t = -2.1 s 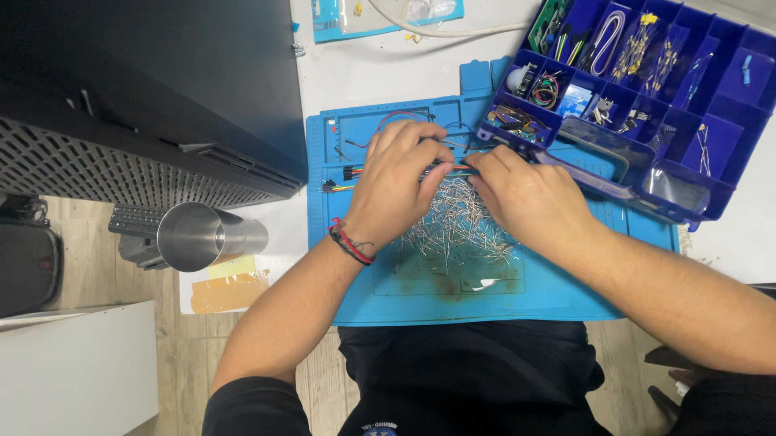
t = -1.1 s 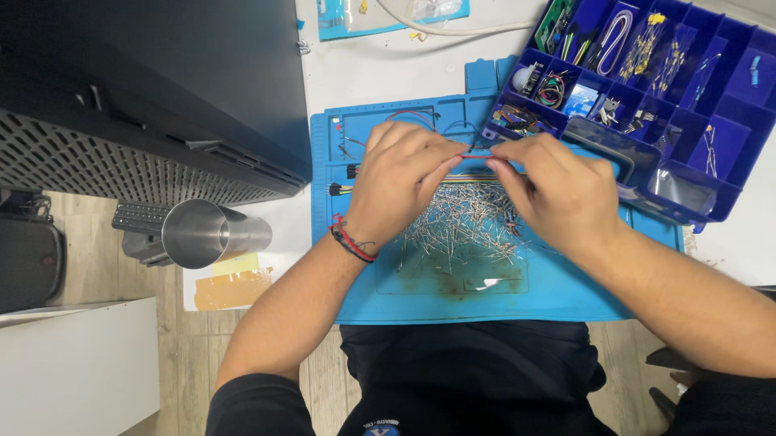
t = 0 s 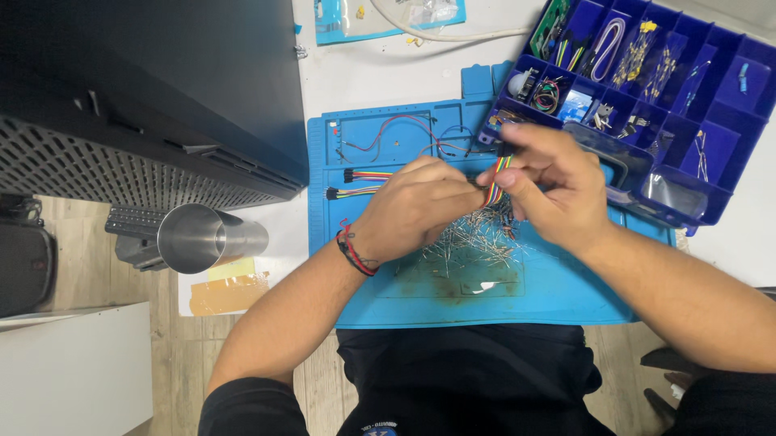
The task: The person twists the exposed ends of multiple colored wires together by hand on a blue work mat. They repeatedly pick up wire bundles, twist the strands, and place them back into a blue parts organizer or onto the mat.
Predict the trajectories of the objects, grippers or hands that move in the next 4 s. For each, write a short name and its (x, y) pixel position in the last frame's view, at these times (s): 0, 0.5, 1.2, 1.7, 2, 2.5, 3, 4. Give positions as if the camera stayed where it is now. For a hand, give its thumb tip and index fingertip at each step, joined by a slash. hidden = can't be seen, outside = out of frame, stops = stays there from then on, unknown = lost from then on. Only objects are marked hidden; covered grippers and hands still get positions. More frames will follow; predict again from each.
rainbow ribbon jumper cable: (495, 188) (486, 191) (478, 204) (476, 209) (484, 217) (483, 221) (592, 32) (574, 42)
left hand: (471, 207)/(482, 204) (475, 204)/(475, 203) (478, 200)/(492, 181) (473, 200)/(478, 191) (479, 214)/(470, 213) (488, 227)/(488, 188) (478, 212)/(475, 180) (476, 209)/(470, 189)
right hand: (501, 173)/(504, 131) (461, 221)/(466, 152) (459, 216)/(469, 179) (471, 206)/(466, 199) (476, 218)/(472, 212) (487, 211)/(476, 206) (615, 14)/(590, 25) (609, 25)/(613, 38)

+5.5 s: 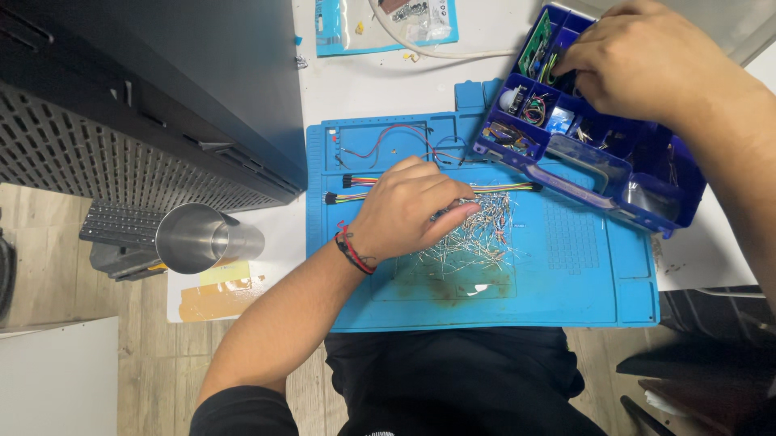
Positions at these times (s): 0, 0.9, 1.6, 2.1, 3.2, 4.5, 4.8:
rainbow ribbon jumper cable: (475, 189) (475, 189) (428, 182) (428, 171) (439, 166) stops
left hand: (476, 209)/(467, 200) (417, 181)/(448, 155) (410, 200)/(410, 187) (411, 176)/(416, 170) (462, 196)/(465, 190) (473, 189)/(477, 174) (467, 181)/(474, 176)
right hand: (586, 72)/(562, 70) (541, 105)/(529, 95) (463, 193)/(457, 185) (446, 217)/(439, 189) (471, 186)/(477, 169) (478, 174)/(481, 172) (477, 179)/(480, 178)

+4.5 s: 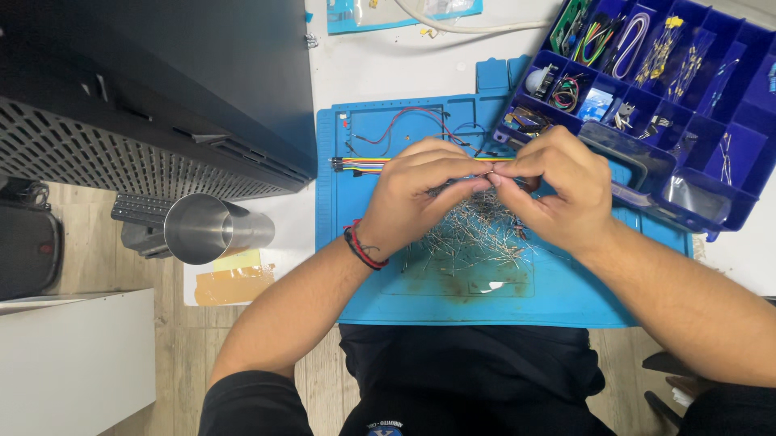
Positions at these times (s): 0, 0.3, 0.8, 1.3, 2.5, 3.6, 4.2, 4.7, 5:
small wire-lead component: (490, 173) (488, 176) (488, 172) (487, 180) (520, 158) hidden hidden hidden hidden
left hand: (486, 186)/(491, 170) (479, 177)/(487, 172) (480, 176)/(486, 173) (477, 178)/(483, 176) (484, 187)/(489, 170) (487, 201)/(496, 189) (484, 202)/(492, 191) (482, 201)/(477, 202) (479, 207)/(491, 202)
right hand: (493, 168)/(497, 166) (492, 174)/(495, 173) (492, 170)/(493, 168) (491, 177)/(494, 175) (546, 157)/(523, 158) outside/(758, 47) (671, 116)/(730, 94) (686, 86)/(736, 102) (693, 93)/(740, 107)

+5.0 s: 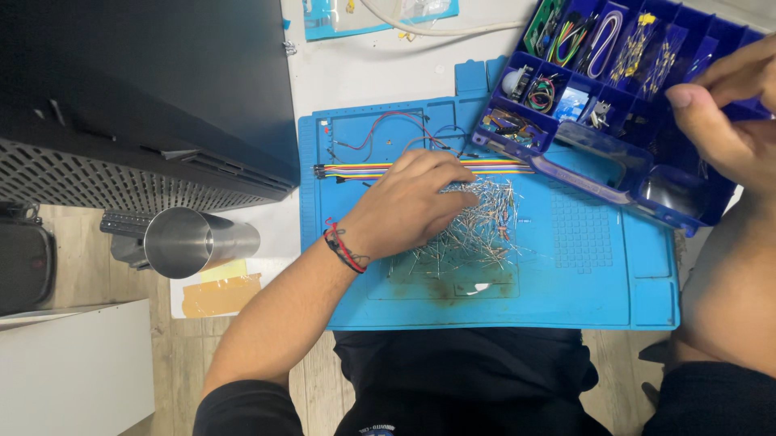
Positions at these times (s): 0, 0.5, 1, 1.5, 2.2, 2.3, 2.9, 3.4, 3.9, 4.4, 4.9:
small wire-lead component: hidden hidden (459, 175) (455, 179) (460, 182) (461, 183) (470, 183) (470, 183) (469, 187) (472, 186) (472, 193)
left hand: (460, 209)/(472, 204) (462, 206)/(462, 204) (454, 181)/(454, 182) (450, 174)/(456, 171) (448, 179)/(449, 180) (449, 179)/(448, 180) (465, 192)/(469, 182) (462, 188)/(464, 185) (460, 191)/(471, 183) stops
right hand: (665, 89)/(711, 102) (638, 89)/(674, 115) (460, 209)/(479, 160) (462, 182)/(468, 180) (470, 185)/(477, 179) (470, 185)/(478, 179) (469, 183)/(478, 183) (474, 182)/(472, 182) (472, 185)/(471, 185) (477, 188)/(478, 188) (478, 189)/(486, 184)

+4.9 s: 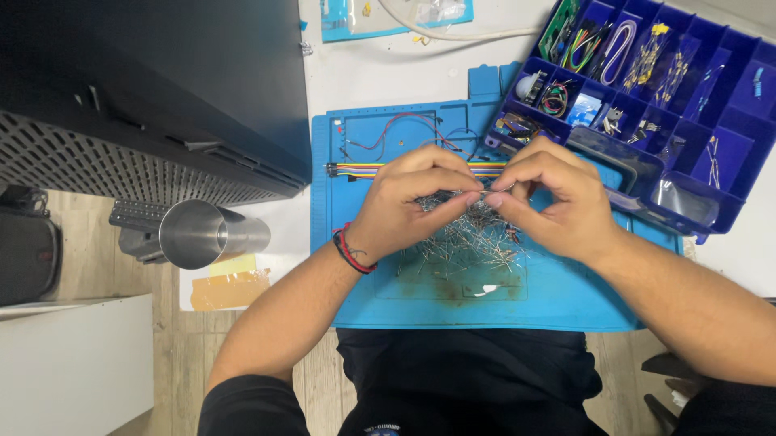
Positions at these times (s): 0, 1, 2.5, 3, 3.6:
right hand: (491, 189)/(499, 184) (490, 190)/(489, 190) (494, 178)/(493, 180) (483, 201)/(494, 150) (477, 205)/(479, 153)

